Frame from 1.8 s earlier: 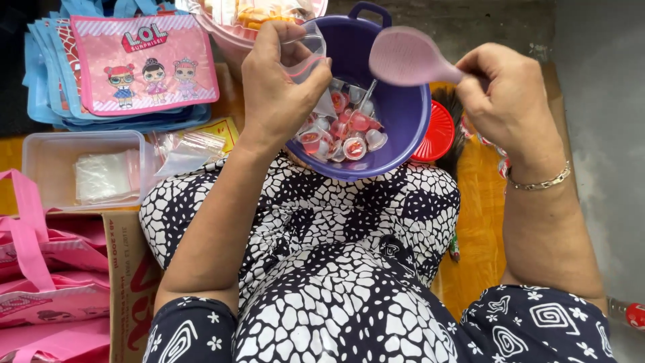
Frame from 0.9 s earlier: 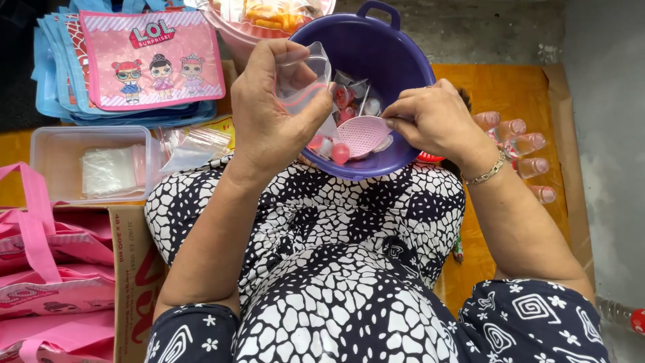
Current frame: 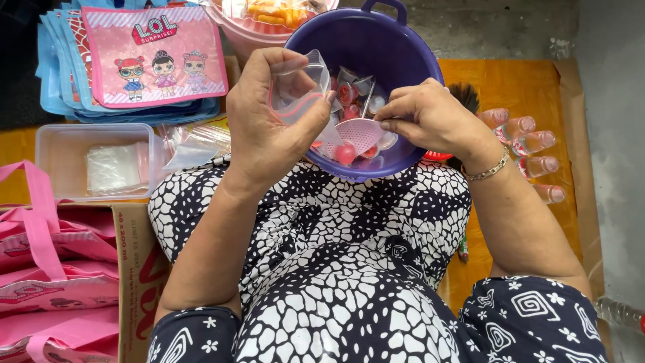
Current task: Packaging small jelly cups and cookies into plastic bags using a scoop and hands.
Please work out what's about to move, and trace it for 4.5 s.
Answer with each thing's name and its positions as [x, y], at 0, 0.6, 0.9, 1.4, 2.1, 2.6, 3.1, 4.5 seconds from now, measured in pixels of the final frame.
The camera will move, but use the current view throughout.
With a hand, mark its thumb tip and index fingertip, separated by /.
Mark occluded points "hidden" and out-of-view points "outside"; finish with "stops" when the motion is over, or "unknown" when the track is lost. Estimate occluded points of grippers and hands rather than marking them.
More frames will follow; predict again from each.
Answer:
pink perforated plastic scoop: [379, 131] [394, 113] [442, 89] [442, 32] [411, 30] [454, 24] [446, 63] [437, 139]
clear zip bag with red seal: [303, 96] [305, 92] [309, 70] [363, 92] [357, 73] [384, 73] [378, 101] [336, 151]
small red jelly cup: [345, 153] [362, 131] [411, 105] [402, 56] [387, 83] [372, 110] [360, 156] [323, 360]
left hand: [327, 95]/[302, 65] [328, 93]/[302, 59] [325, 50]/[299, 26] [373, 105]/[366, 71] [382, 57]/[351, 41] [381, 100]/[360, 20] [379, 136]/[372, 98] [315, 180]/[304, 146]
right hand: [380, 126]/[375, 123] [403, 105]/[396, 108] [457, 78]/[448, 83] [467, 19]/[456, 24] [360, 97]/[375, 44] [403, 57]/[400, 67] [399, 100]/[406, 103] [359, 192]/[368, 133]

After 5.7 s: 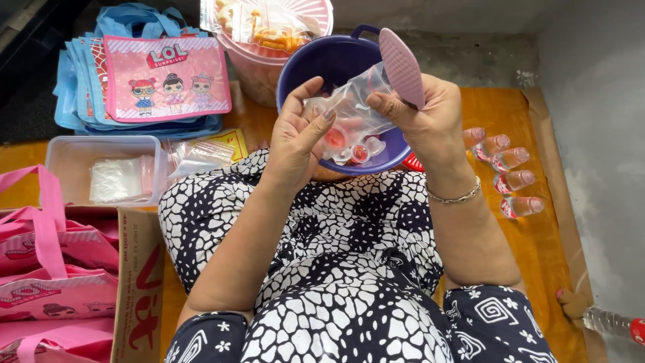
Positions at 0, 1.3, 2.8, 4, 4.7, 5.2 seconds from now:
pink perforated plastic scoop: [411, 89] [395, 149] [445, 51] [398, 83] [382, 83] [396, 76]
clear zip bag with red seal: [353, 109] [349, 135] [332, 79] [223, 67] [259, 55] [227, 67]
small red jelly cup: [335, 137] hidden hidden [251, 112] [265, 95] [245, 110]
left hand: [327, 110]/[317, 81] [369, 147]/[339, 103] [350, 112]/[324, 81] [250, 98]/[253, 68] [262, 74]/[298, 52] [240, 91]/[269, 63]
right hand: [369, 98]/[383, 107] [361, 149]/[376, 147] [378, 70]/[385, 49] [406, 86]/[405, 84] [397, 85]/[396, 91] [402, 76]/[403, 76]

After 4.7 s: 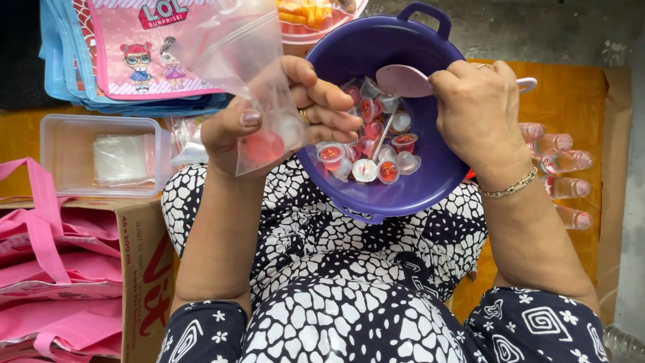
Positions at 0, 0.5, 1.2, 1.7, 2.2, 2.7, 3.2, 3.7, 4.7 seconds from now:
pink perforated plastic scoop: [425, 83] [447, 85] [404, 129] [436, 106] [452, 155] [435, 122] [435, 137] [391, 154] [390, 148]
clear zip bag with red seal: [254, 91] [209, 109] [225, 111] [232, 112] [291, 137] [293, 140] [295, 140] [295, 142] [283, 139]
purple plastic basin with handle: [385, 117] [385, 117] [385, 117] [396, 102] stops
small red jelly cup: [262, 147] [235, 168] [253, 163] [259, 163] [300, 182] [300, 184] [302, 182] [301, 189] [302, 178]
left hand: [258, 121]/[311, 82] [227, 145]/[270, 96] [258, 131]/[252, 108] [264, 132]/[256, 107] [315, 155]/[312, 140] [318, 161]/[315, 144] [318, 157]/[314, 143] [324, 167]/[312, 137] [310, 187]/[299, 130]
right hand: [445, 87]/[442, 96] [455, 85]/[456, 86] [429, 131]/[427, 143] [451, 111]/[453, 113] [468, 161]/[467, 162] [451, 128]/[448, 124] [448, 140]/[454, 139] [401, 158]/[401, 158] [404, 154]/[402, 152]

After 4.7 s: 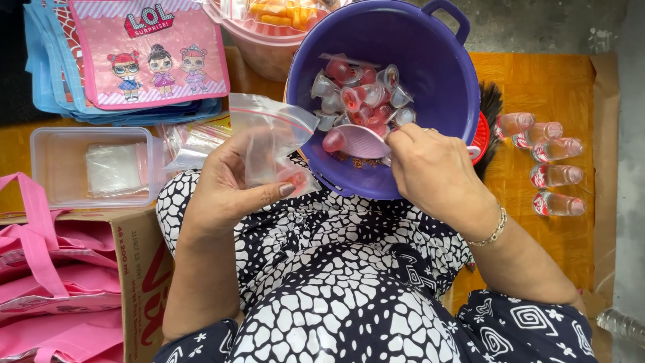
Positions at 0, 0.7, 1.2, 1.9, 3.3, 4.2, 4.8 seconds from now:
pink perforated plastic scoop: [381, 146] [404, 140] [486, 114] [527, 112] [467, 92] [457, 80] [442, 112]
clear zip bag with red seal: [272, 143] [289, 157] [338, 172] [386, 159] [390, 146] [400, 121] [402, 137]
small red jelly cup: [293, 180] [297, 185] [318, 221] [355, 196] [382, 170] hidden hidden
small red jelly cup: [334, 141] [369, 156] [446, 138] [500, 142] hidden [428, 182] [430, 185]
left hand: [302, 189]/[289, 133] [293, 167]/[292, 162] [345, 175]/[348, 166] [390, 166]/[403, 144] [415, 112]/[418, 98] [409, 91]/[417, 79] [404, 96]/[385, 114]
right hand: [396, 152]/[393, 150] [420, 138]/[409, 140] [508, 116]/[491, 112] [553, 112]/[532, 108] [498, 86]/[496, 85] [423, 99]/[450, 115] [434, 118]/[445, 129]

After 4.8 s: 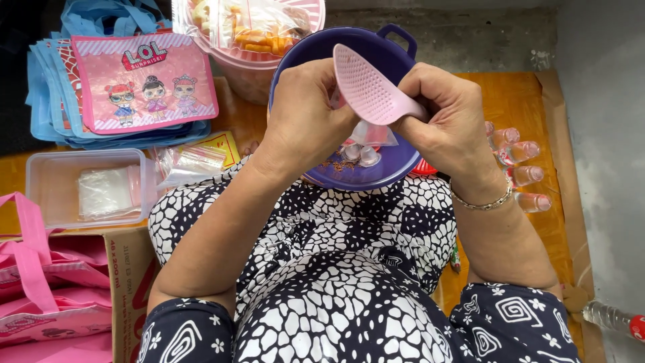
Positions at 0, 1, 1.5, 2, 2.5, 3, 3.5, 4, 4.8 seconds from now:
pink perforated plastic scoop: [396, 104] [378, 126] [378, 125] [383, 120] [449, 77] [418, 107] [397, 124] [411, 137] [410, 104]
clear zip bag with red seal: [367, 126] [367, 95] [372, 96] [357, 156] [386, 124] [379, 123] [366, 136] [352, 141] [351, 141]
small red jelly cup: hidden hidden hidden hidden [373, 169] [380, 164] [371, 172] [347, 184] [326, 165]
small red jelly cup: [376, 134] hidden hidden hidden [377, 136] [374, 134] [358, 145] [342, 147] [345, 138]
left hand: [364, 92]/[350, 107] [361, 90]/[357, 101] [366, 95]/[363, 102] [363, 122]/[355, 130] [378, 174]/[388, 137] [378, 158]/[384, 134] [375, 170]/[376, 129] [356, 166]/[357, 141] [335, 158]/[335, 118]
right hand: [391, 111]/[399, 116] [383, 128]/[365, 101] [390, 120]/[377, 114] [386, 133]/[388, 126] [416, 90]/[438, 89] [388, 138]/[395, 119] [370, 146]/[380, 134] [386, 145]/[402, 134] [394, 118]/[409, 120]

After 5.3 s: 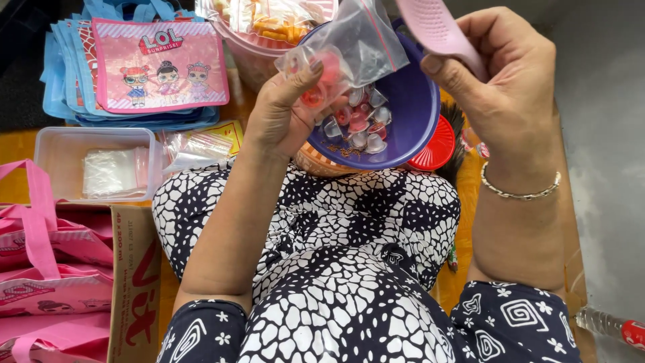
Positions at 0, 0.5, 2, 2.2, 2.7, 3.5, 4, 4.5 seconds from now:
pink perforated plastic scoop: [456, 42] [418, 87] [386, 126] [395, 118] [407, 125] [382, 122] [386, 122] [392, 144]
small red jelly cup: [328, 69] [327, 59] [320, 61] [316, 56] [323, 66] [321, 58] stops
small red jelly cup: hidden hidden [355, 139] [379, 136] hidden hidden hidden hidden
left hand: [319, 71]/[324, 63] [311, 64]/[327, 54] [327, 81]/[325, 54] [326, 75]/[325, 62] [331, 84]/[326, 61] [332, 72]/[328, 58] stops
right hand: [423, 57]/[446, 39] [441, 104]/[431, 98] [396, 122]/[385, 118] [405, 119]/[397, 110] [419, 126]/[414, 123] [394, 120]/[386, 119] [396, 121]/[390, 117] [399, 142]/[396, 141]

